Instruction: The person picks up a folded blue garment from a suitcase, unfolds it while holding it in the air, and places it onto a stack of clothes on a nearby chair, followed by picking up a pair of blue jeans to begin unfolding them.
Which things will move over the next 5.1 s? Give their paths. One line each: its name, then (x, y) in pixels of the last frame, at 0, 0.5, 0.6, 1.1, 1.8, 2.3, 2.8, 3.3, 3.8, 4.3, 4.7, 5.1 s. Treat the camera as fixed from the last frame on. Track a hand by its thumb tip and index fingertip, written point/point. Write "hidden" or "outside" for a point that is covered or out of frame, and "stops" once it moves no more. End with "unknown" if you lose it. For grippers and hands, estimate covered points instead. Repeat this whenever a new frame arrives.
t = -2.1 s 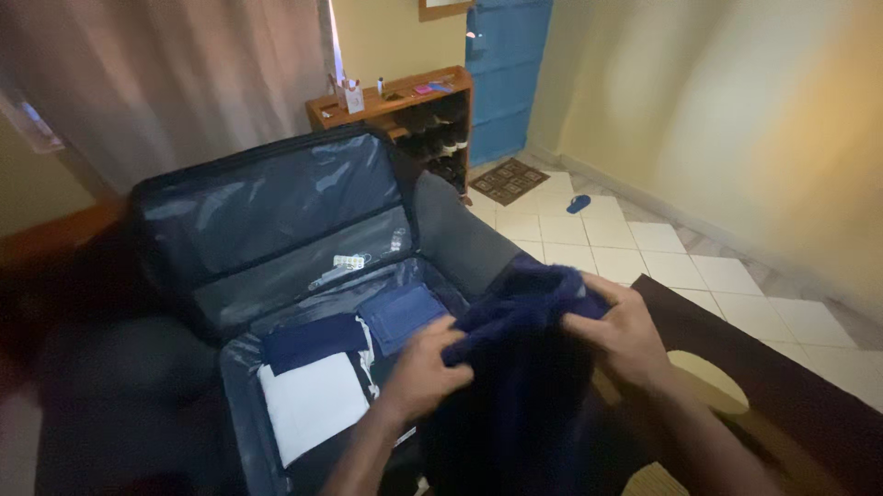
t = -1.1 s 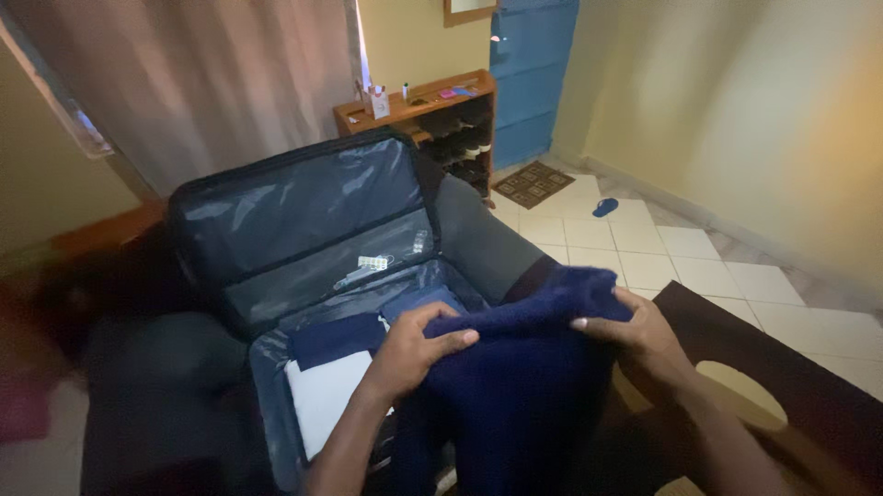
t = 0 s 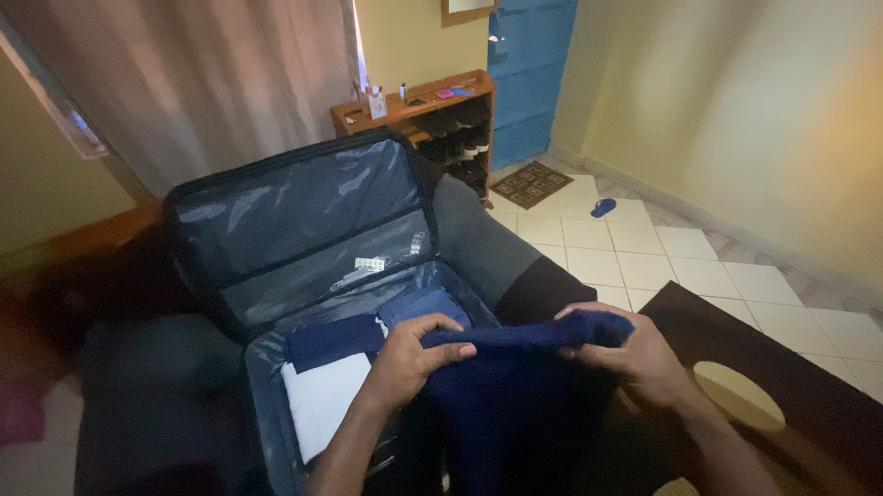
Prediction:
dark navy blue trousers: (521, 400) (534, 393) (545, 386) (536, 359) (484, 385) (508, 386) (538, 375) (518, 376) (506, 358) (508, 336) (507, 347) (534, 310)
left hand: (473, 348)/(465, 345) (450, 318)/(439, 359) (458, 315)/(453, 340) (555, 383)/(511, 311) (484, 336)/(494, 318) (471, 350)/(473, 314) (499, 426)/(492, 411) (493, 316)/(507, 292) (457, 313)/(474, 296) (443, 301)/(460, 278) (498, 297)/(474, 277) (549, 339)/(545, 320)
right hand: (566, 359)/(556, 327) (569, 365)/(551, 331) (564, 343)/(552, 312) (539, 327)/(550, 309) (512, 374)/(499, 318) (514, 330)/(518, 336) (551, 297)/(545, 295) (551, 337)/(543, 304) (590, 341)/(569, 324) (578, 295)/(572, 288) (542, 310)/(536, 333) (504, 367)/(506, 355)

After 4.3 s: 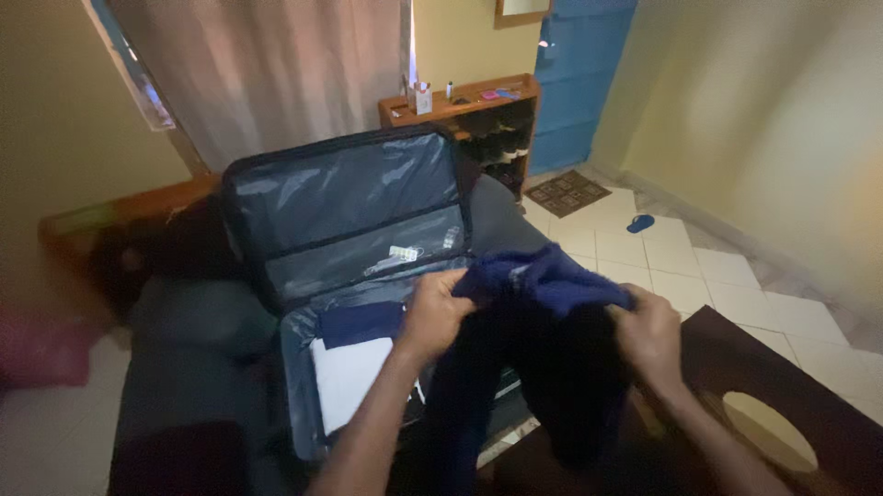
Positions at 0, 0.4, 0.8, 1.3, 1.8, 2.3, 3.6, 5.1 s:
dark navy blue trousers: (535, 344) (534, 355) (564, 320) (528, 357) (502, 384) (496, 387) (478, 386) hidden
left hand: (475, 304)/(493, 282) (531, 305)/(506, 282) (582, 350)/(577, 331) (500, 368)/(496, 342) (477, 374)/(480, 338) (454, 368)/(454, 339) (379, 396)/(396, 370) unknown
right hand: (609, 309)/(603, 302) (572, 321)/(563, 344) (528, 375)/(530, 363) (578, 340)/(555, 330) (537, 353)/(542, 336) (551, 425)/(549, 382) (574, 328)/(557, 322) unknown

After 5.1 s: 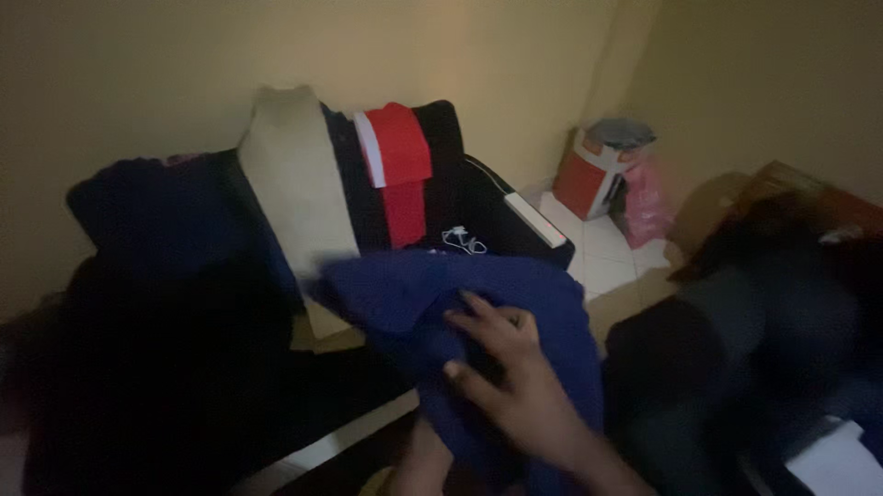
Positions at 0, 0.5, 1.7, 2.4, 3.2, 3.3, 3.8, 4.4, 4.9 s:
dark navy blue trousers: (476, 331) (403, 337) (299, 254) (230, 196) (233, 219) (234, 223) (231, 239) (199, 215) (199, 215)
left hand: (459, 320)/(495, 309) (380, 273)/(387, 269) (288, 282)/(256, 281) (216, 221)/(207, 219) (224, 201)/(215, 182) (224, 203)/(214, 183) (218, 203)/(205, 181) (246, 325)/(247, 323) (328, 209)/(353, 221)
right hand: (448, 380)/(448, 323) (423, 308)/(447, 263) (330, 255)/(339, 231) (252, 214)/(252, 176) (235, 232)/(240, 186) (234, 241)/(234, 190) (232, 246)/(235, 194) (310, 259)/(314, 255) (456, 292)/(459, 293)

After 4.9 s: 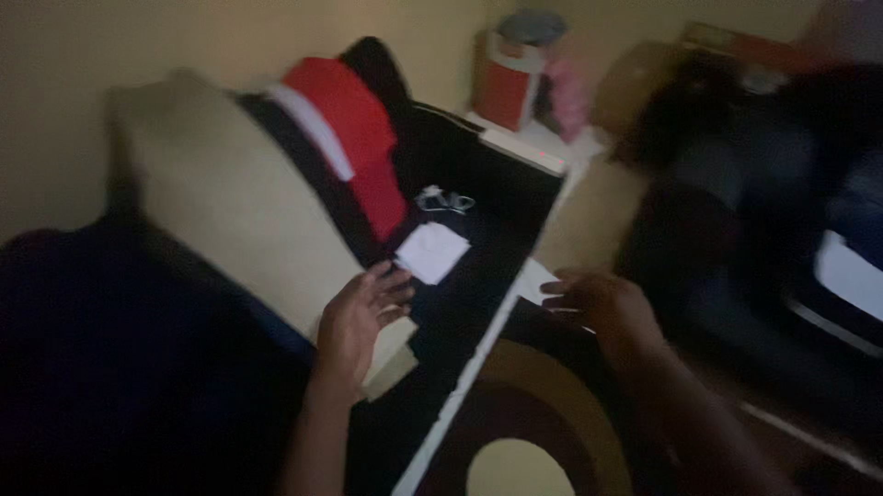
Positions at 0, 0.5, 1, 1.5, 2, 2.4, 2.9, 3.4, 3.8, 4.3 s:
left hand: (367, 271)/(388, 263) (679, 234)/(691, 228) (816, 163)/(835, 157) (854, 133)/(873, 132) outside outside outside outside outside outside
right hand: (564, 302)/(556, 298) outside outside outside outside outside outside outside outside outside

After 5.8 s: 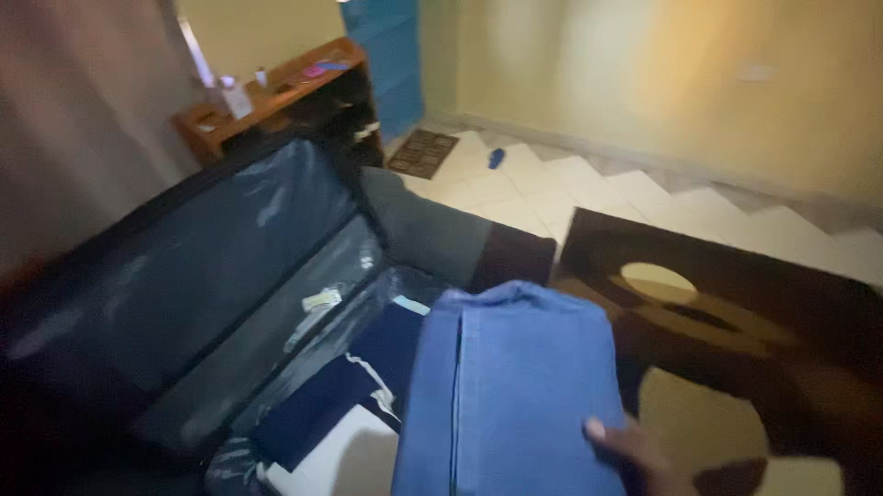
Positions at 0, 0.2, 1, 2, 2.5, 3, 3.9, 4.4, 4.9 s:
folded light blue jeans: (510, 400) (554, 403) (688, 412) (659, 395) (663, 391) (645, 368) (659, 411) (683, 426) (693, 426)
left hand: (433, 380)/(463, 363) (466, 371)/(512, 357) (634, 400)/(624, 376) (604, 391)/(612, 350) (573, 362)/(595, 326) (718, 459)/(653, 361) (618, 420)/(600, 380) (656, 365)/(617, 294) (729, 347)/(709, 352)
right hand: (581, 396)/(576, 384) (629, 404)/(638, 396) (798, 430)/(754, 396) (750, 387)/(704, 401) (795, 372)/(736, 383) (728, 382)/(685, 368) (754, 420)/(735, 395) (752, 429)/(735, 411) (737, 439)/(719, 403)

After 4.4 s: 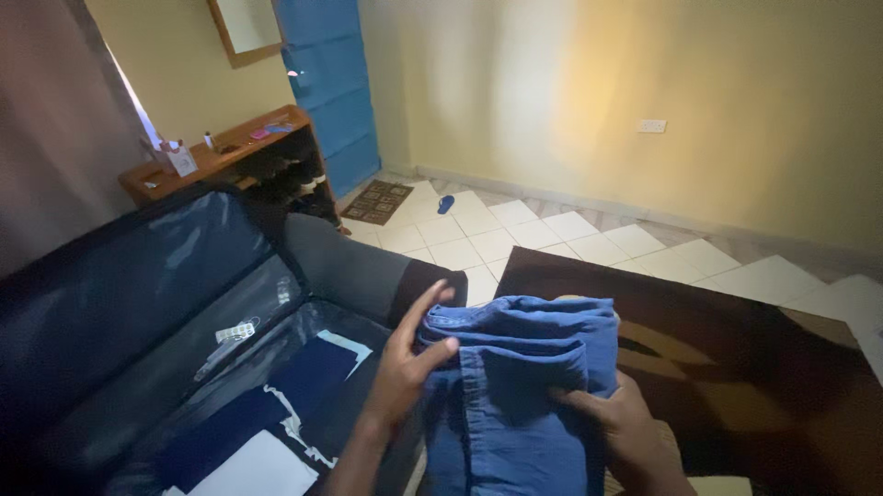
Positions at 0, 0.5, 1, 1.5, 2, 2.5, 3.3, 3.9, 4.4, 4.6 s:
folded light blue jeans: (517, 400) (527, 400) (512, 406) (515, 408) (512, 417) (415, 367) (286, 362) (277, 327) (289, 305) (288, 302)
left hand: (452, 339)/(439, 289) (506, 319)/(506, 328) (536, 347)/(530, 345) (503, 377)/(496, 356) (428, 368)/(421, 377) (350, 399)/(343, 375) (199, 405)/(233, 381) (200, 339)/(222, 331) (240, 322)/(239, 316) (239, 319)/(212, 323)
right hand: (558, 392)/(558, 381) (557, 404)/(550, 378) (537, 402)/(534, 376) (552, 411)/(551, 384) (567, 418)/(557, 393) (444, 331)/(441, 319) (310, 322)/(341, 310) (303, 288)/(320, 277) (310, 259)/(317, 268) (302, 259)/(302, 260)

